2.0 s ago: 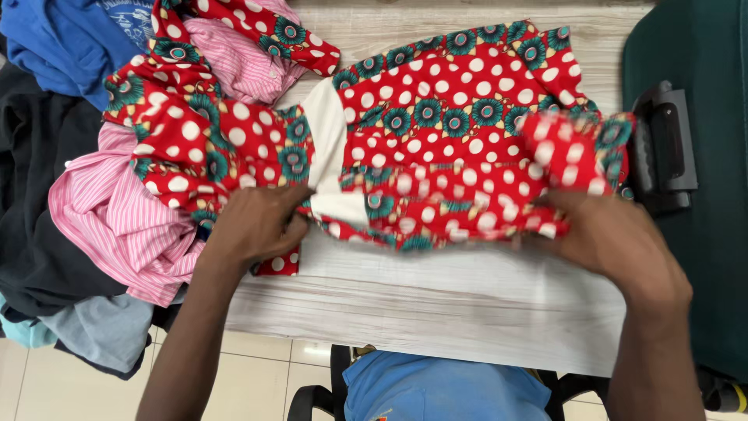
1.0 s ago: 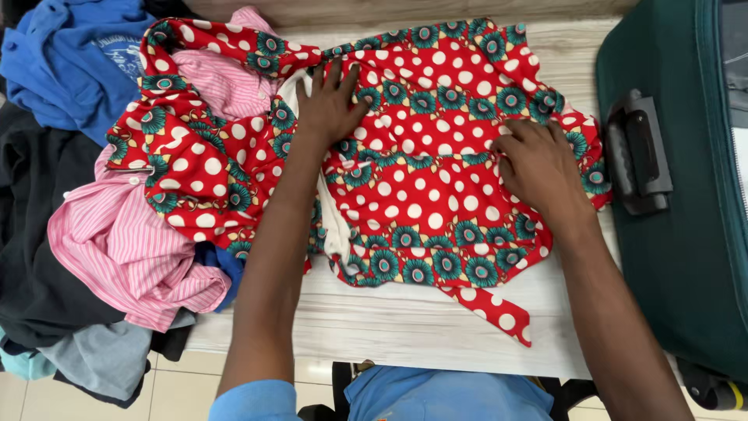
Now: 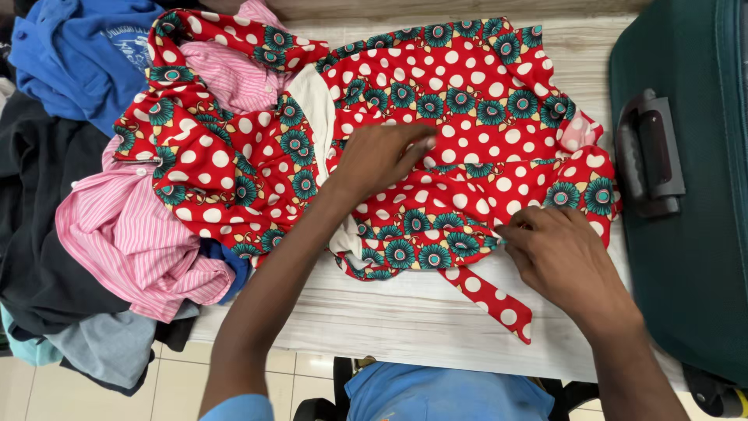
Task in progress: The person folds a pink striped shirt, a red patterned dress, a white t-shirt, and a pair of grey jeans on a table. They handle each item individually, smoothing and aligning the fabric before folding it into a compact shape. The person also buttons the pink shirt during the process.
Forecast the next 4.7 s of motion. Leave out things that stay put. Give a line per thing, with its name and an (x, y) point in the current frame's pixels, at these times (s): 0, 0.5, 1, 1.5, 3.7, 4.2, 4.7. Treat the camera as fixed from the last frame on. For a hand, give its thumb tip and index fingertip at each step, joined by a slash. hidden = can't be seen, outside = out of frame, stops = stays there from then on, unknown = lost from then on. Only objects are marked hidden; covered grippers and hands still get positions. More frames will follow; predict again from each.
red polka-dot floral dress: (351, 146) (361, 164) (365, 168) (365, 181) (102, 182) (110, 196) (121, 190)
left hand: (434, 149)/(433, 136) (471, 125)/(457, 75) (473, 99)/(471, 65) (333, 225)/(308, 136) outside (83, 287)/outside (103, 278)/outside
right hand: (510, 251)/(504, 239) (465, 331)/(476, 324) (474, 201)/(502, 142) (497, 197)/(543, 148) unknown

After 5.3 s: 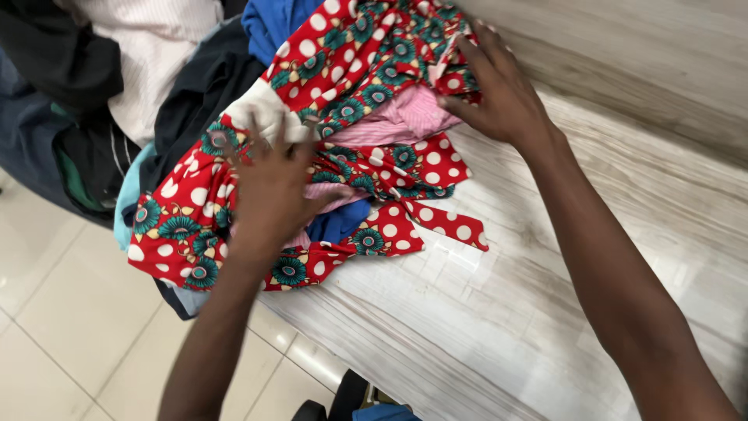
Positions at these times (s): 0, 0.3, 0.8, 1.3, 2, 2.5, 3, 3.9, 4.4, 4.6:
white sleeveless top with dark trim: hidden hidden outside outside outside outside outside (584, 234) (579, 227) (578, 228)
left hand: (355, 196)/(315, 125) (486, 230)/(482, 163) (574, 302)/(578, 232) outside outside outside (679, 260)/(727, 258) (504, 183)/(505, 162) (492, 188)/(500, 172) (514, 196)/(517, 179)
right hand: (446, 108)/(465, 41) (557, 200)/(591, 148) (629, 312)/(686, 283) outside outside outside outside (587, 237)/(631, 216) (512, 224)/(536, 199) (530, 210)/(550, 189)

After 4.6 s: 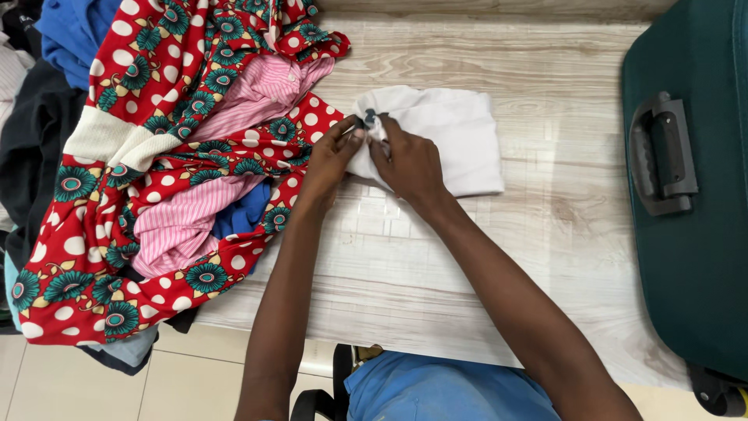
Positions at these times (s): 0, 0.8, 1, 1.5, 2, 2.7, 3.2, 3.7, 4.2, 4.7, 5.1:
white sleeveless top with dark trim: (427, 140) (435, 136) (432, 138) (435, 137) (439, 131) (436, 180) (445, 189) (451, 203) (460, 202) (446, 184) (438, 182)
left hand: (358, 137)/(359, 120) (282, 130)/(278, 106) (289, 140)/(284, 119) (294, 82)/(296, 51) (335, 91)/(338, 79) (325, 279)/(328, 271) (398, 227)/(389, 167) (409, 246)/(386, 204) (415, 224)/(402, 165) (397, 149)/(348, 113) (394, 125)/(390, 104)
right hand: (371, 143)/(379, 116) (581, 103)/(594, 83) (566, 125)/(621, 78) (517, 114)/(522, 87) (548, 99)/(550, 91) (547, 264)/(548, 246) (504, 237)/(527, 190) (516, 188)/(518, 131) (483, 160)/(525, 110) (487, 134)/(564, 104) (457, 127)/(504, 93)

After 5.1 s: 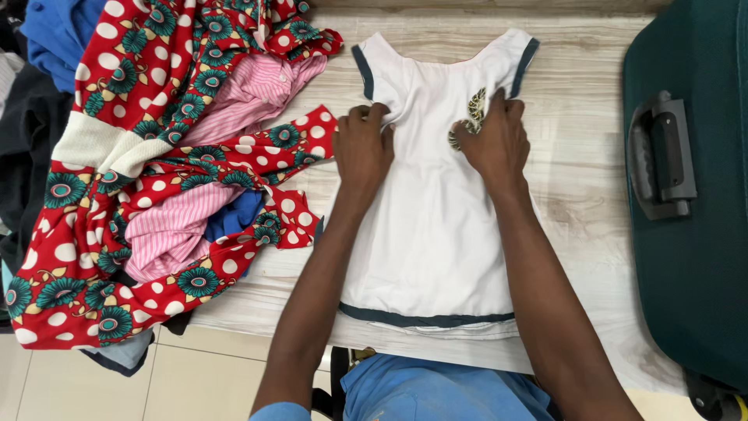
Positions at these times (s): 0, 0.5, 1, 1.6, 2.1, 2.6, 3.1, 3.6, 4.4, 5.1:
white sleeveless top with dark trim: (432, 187) (441, 204) (420, 140) (236, 171) (112, 191) (105, 193) (127, 170) (140, 146) stops
left hand: (388, 129)/(383, 108) (446, 165)/(396, 96) (427, 235)/(417, 189) (215, 254)/(164, 204) (50, 239)/outside (147, 226)/(23, 192) (165, 229)/(52, 192) (184, 191)/(67, 152) (491, 158)/(480, 96) outside
right hand: (452, 131)/(499, 96) (440, 114)/(454, 74) (407, 57)/(410, 3) (202, 62)/outside (103, 71)/(113, 59) unknown

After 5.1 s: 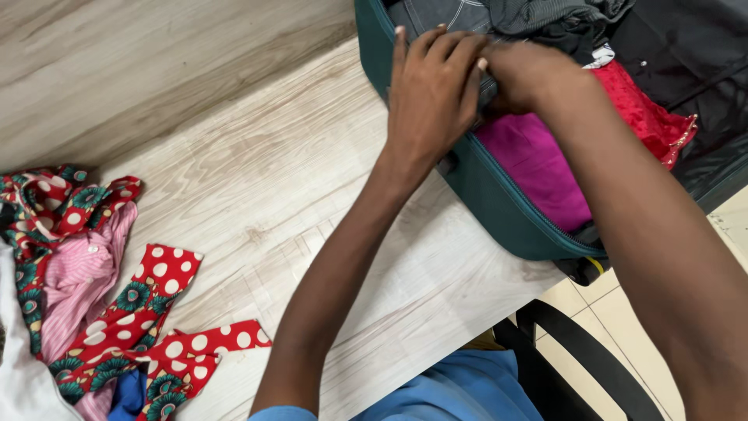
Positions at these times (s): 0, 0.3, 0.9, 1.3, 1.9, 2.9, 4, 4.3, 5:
grey jeans: (456, 29) (464, 30) (468, 23) (501, 38) (440, 33) (289, 193) (240, 240) (223, 245) (215, 237)
left hand: (476, 65)/(479, 35) (495, 50)/(506, 21) (484, 50)/(493, 26) (436, 43)/(397, 21) (354, 32)/(436, 5) (264, 197)/(269, 174) (128, 269)/(144, 257) (138, 274)/(159, 266) (167, 272)/(144, 254)
right hand: (494, 102)/(474, 59) (484, 116)/(470, 82) (502, 80)/(499, 47) unknown

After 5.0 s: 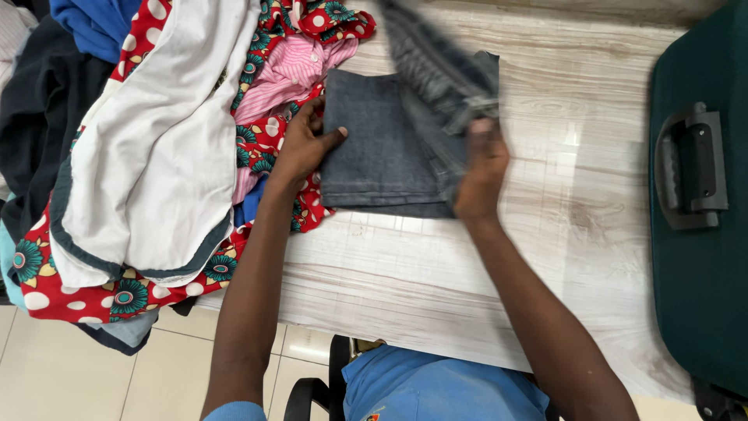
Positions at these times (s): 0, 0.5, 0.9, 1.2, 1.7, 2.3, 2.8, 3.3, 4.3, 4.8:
grey jeans: (415, 129) (482, 139) (477, 142) (474, 141) (462, 144) (386, 135) (385, 136) (367, 136) (380, 138) (365, 190)
left hand: (340, 129)/(328, 99) (328, 116)/(302, 79) (461, 188)/(432, 140) (448, 187)/(434, 152) (355, 110)/(352, 94) (124, 89)/(108, 67) (281, 120)/(277, 87) (75, 81)/(54, 58) (315, 197)/(320, 154) (267, 245)/(305, 209)
right hand: (482, 127)/(468, 115) (617, 194)/(631, 177) (615, 211)/(649, 197) (499, 205)/(521, 168) (439, 161)/(458, 121) (437, 160)/(456, 122) (438, 161)/(457, 122) (438, 163)/(458, 124) (494, 202)/(501, 179) (498, 268)/(499, 233)

